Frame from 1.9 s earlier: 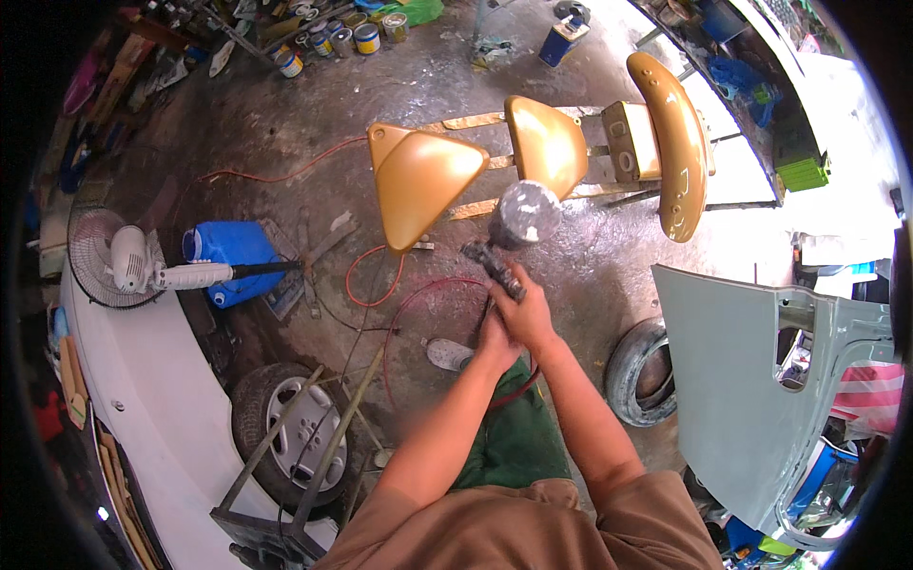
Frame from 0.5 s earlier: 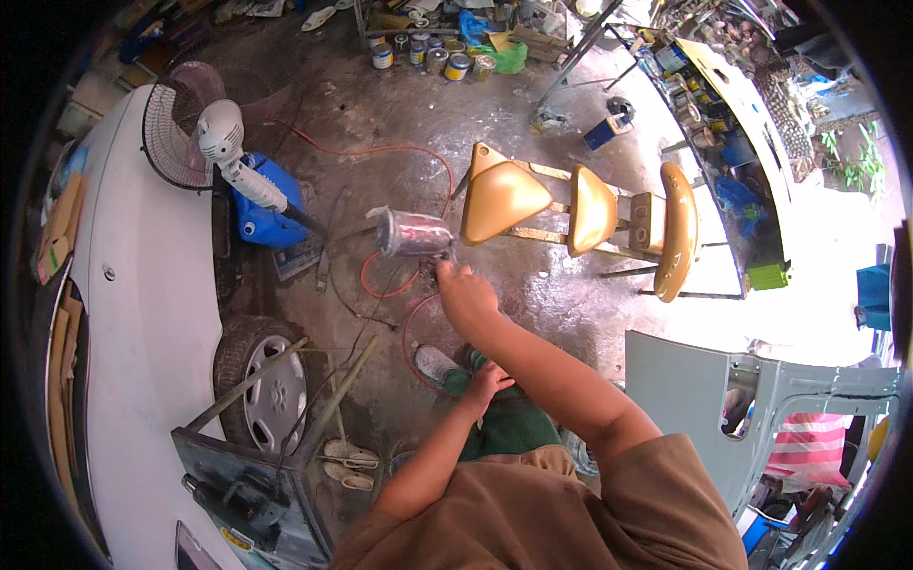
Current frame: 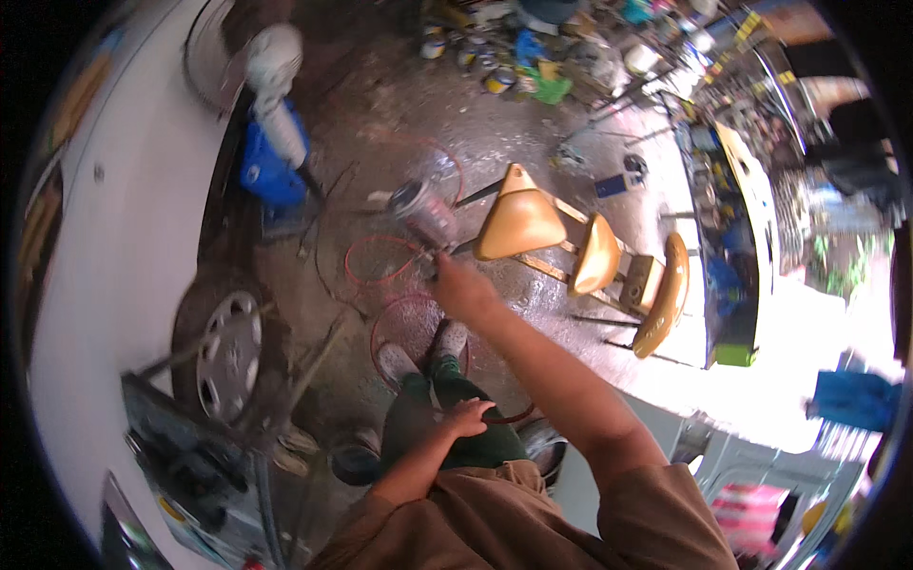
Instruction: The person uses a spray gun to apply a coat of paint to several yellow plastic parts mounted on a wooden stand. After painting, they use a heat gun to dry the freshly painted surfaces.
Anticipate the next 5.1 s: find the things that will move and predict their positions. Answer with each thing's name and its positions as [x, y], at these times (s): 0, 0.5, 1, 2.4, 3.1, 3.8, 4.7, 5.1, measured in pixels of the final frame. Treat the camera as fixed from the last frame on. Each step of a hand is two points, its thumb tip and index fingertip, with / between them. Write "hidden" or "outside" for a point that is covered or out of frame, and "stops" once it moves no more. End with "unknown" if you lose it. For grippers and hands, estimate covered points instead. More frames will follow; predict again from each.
spray gun with paint cup: [432, 228] [440, 202] [514, 100] [617, 206] [574, 130] [533, 149] [566, 206] [614, 217]
red air hose: [511, 416] [548, 391] [570, 344] [543, 380] [556, 378] [556, 401] [540, 435] [540, 425]
left hand: [481, 423]/[490, 405] [457, 409]/[451, 402] [486, 397]/[480, 392] [419, 407]/[413, 405] [440, 412]/[433, 411] [435, 421]/[427, 421] [417, 430]/[410, 429] [417, 434]/[408, 432]
right hand: [431, 283]/[445, 263] [459, 244]/[466, 234] [510, 135]/[517, 129] [596, 201]/[598, 218] [557, 158]/[565, 150] [527, 181]/[531, 189] [556, 235]/[560, 245] [592, 247]/[600, 244]

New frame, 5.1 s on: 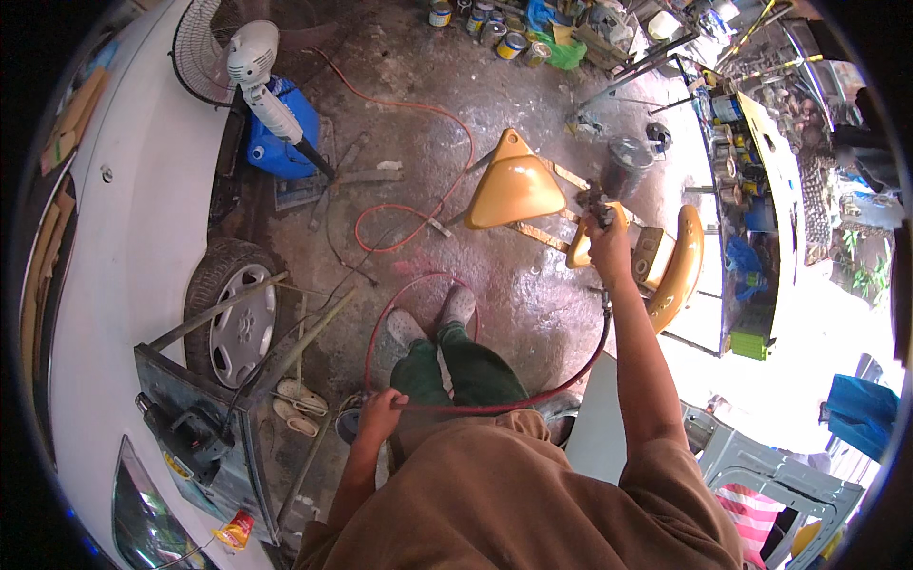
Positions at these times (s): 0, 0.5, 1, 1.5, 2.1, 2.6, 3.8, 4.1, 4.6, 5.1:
spray gun with paint cup: [613, 185] [559, 227] [638, 229] [549, 252] [641, 199] [601, 128] [609, 434] [608, 457] [603, 500] [571, 515]
red air hose: [531, 400] [520, 424] [502, 406] [483, 425] [490, 382] [457, 333] [513, 373] [561, 431] [506, 466] [437, 500]
left hand: [406, 400]/[399, 397] [393, 402]/[385, 401] [384, 405]/[380, 401] [375, 405]/[368, 404] [368, 402]/[371, 395] [369, 397]/[367, 396] [541, 465]/[534, 429] [556, 462]/[559, 435] [540, 489]/[554, 486] [519, 515]/[516, 513]
right hand: [588, 216]/[598, 213] [540, 267]/[549, 255] [607, 247]/[611, 249] [527, 289]/[541, 273] [603, 206]/[609, 209] [559, 127]/[559, 135] [565, 446]/[563, 430] [567, 484]/[580, 447] [551, 505]/[552, 480] [532, 496]/[529, 476]

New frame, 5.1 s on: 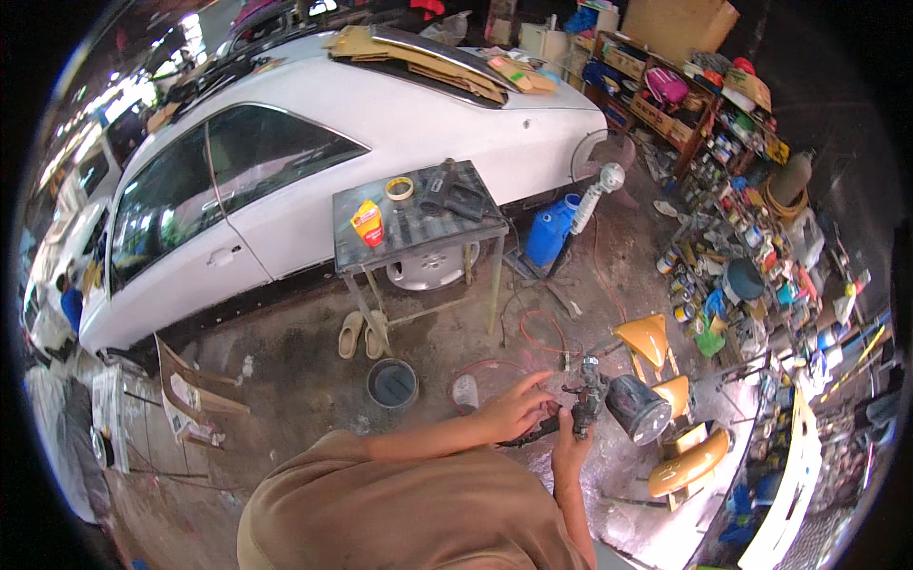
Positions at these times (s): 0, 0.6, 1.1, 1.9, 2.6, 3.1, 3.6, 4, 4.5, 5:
spray gun with paint cup: [606, 402] [472, 223] [380, 174] stops
red air hose: [499, 365] [493, 356] [441, 284] [439, 282] [432, 291] stops
black corded heat gun: [456, 195] [456, 195] [456, 195] [456, 195] [449, 207] [550, 226] [614, 373] [623, 402] [625, 394] [624, 359]
left hand: [543, 416]/[553, 400] [451, 347]/[446, 322] [376, 260]/[361, 250] [369, 261]/[362, 254] [391, 296]/[386, 288] [436, 313]/[440, 304] [491, 377]/[496, 380] [562, 392]/[567, 404] [558, 384]/[550, 394] [570, 309]/[564, 321]
right hand: [564, 412]/[572, 401] [466, 264]/[474, 246] [382, 195]/[390, 197] [387, 207]/[399, 202] [456, 224]/[464, 209] [531, 253]/[543, 245] [589, 388]/[594, 387] [604, 420]/[609, 412] [612, 420]/[616, 411] [615, 375]/[618, 376]

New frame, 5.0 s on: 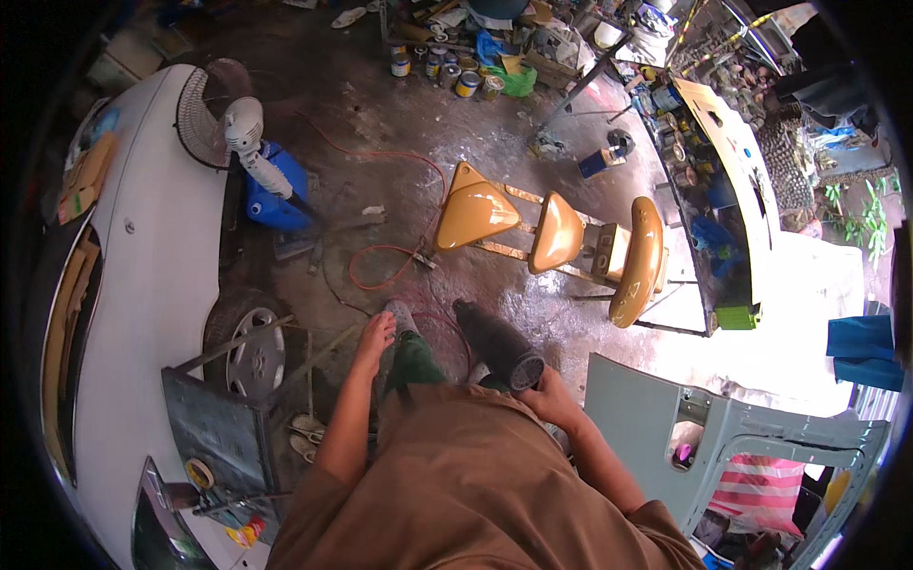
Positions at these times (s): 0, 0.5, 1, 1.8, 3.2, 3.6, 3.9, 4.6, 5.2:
black corded heat gun: [499, 346] [522, 272] [481, 250] [462, 300] [646, 376] [633, 380] [632, 389] [659, 404] [684, 369]
left hand: [383, 313]/[391, 315] [387, 310]/[391, 318] [380, 335]/[377, 339] [367, 341]/[365, 346] [426, 352]/[421, 353] [474, 371]/[465, 361] [464, 401]/[460, 403] [494, 394]/[514, 374] [534, 371]/[532, 364]
right hand: [512, 388]/[512, 368] [505, 312]/[507, 304] [468, 291]/[472, 285] [462, 344]/[463, 332] [621, 396]/[625, 389] [611, 399]/[613, 393] [607, 406]/[609, 400] [643, 423]/[639, 414] [684, 377]/[677, 376]

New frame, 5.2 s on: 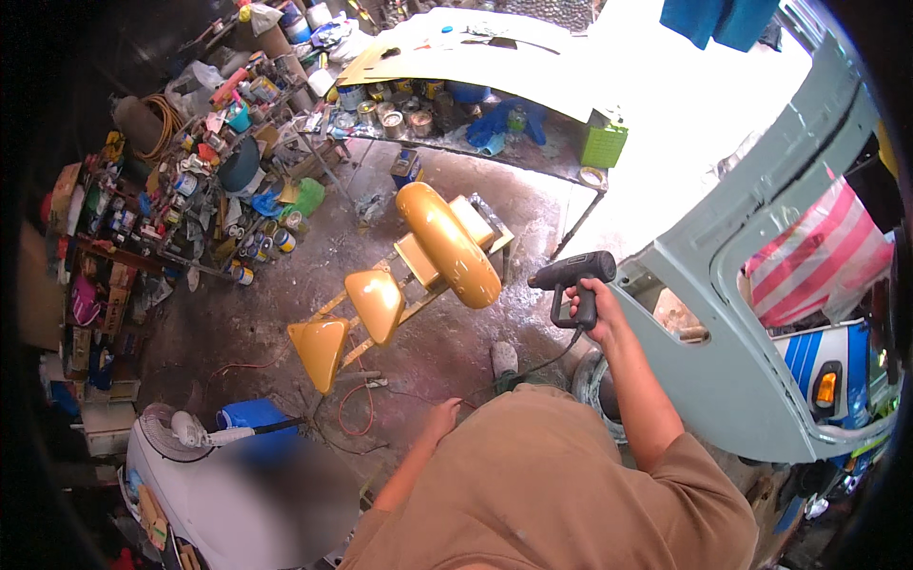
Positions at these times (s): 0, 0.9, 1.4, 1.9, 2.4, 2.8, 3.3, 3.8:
black corded heat gun: [576, 272] [448, 163] [397, 203] [403, 210] [465, 270] [539, 338] [551, 263] [482, 162]
left hand: [460, 407]/[460, 400] [471, 368]/[471, 362] [457, 369]/[457, 365] [467, 406]/[468, 400] [444, 424]/[446, 419] [430, 428]/[432, 426] [433, 415]/[435, 413] [438, 389]/[439, 389]
right hand: [584, 279]/[575, 287] [446, 151]/[440, 164] [382, 180]/[390, 192] [403, 215]/[403, 221] [478, 302]/[484, 297] [542, 364]/[543, 357] [558, 276]/[550, 281] [481, 175]/[477, 184]

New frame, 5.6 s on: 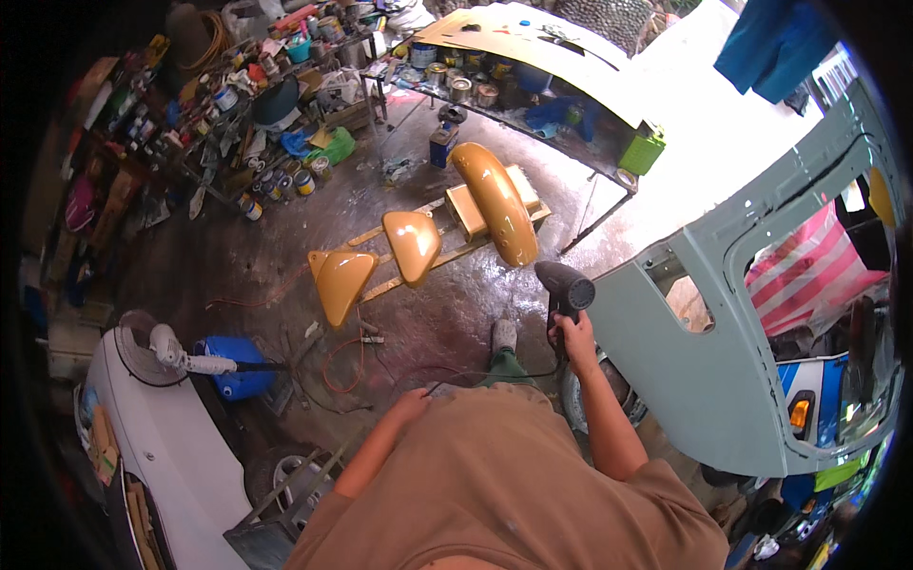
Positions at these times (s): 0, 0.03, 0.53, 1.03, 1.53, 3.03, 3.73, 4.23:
black corded heat gun: [566, 286] [570, 287] [566, 286] [599, 247] [568, 168] [563, 163] [574, 266] [492, 284]
left hand: [430, 399]/[428, 397] [428, 399]/[427, 397] [420, 394]/[418, 396] [448, 366]/[447, 364] [469, 326]/[466, 327] [464, 356]/[463, 356] [445, 405]/[445, 401] [447, 399]/[446, 397]
right hand: [558, 317]/[560, 312] [560, 316]/[562, 311] [565, 312]/[562, 310] [608, 248]/[600, 252] [581, 169]/[575, 174] [567, 173]/[561, 182] [573, 291]/[573, 289] [502, 314]/[512, 298]

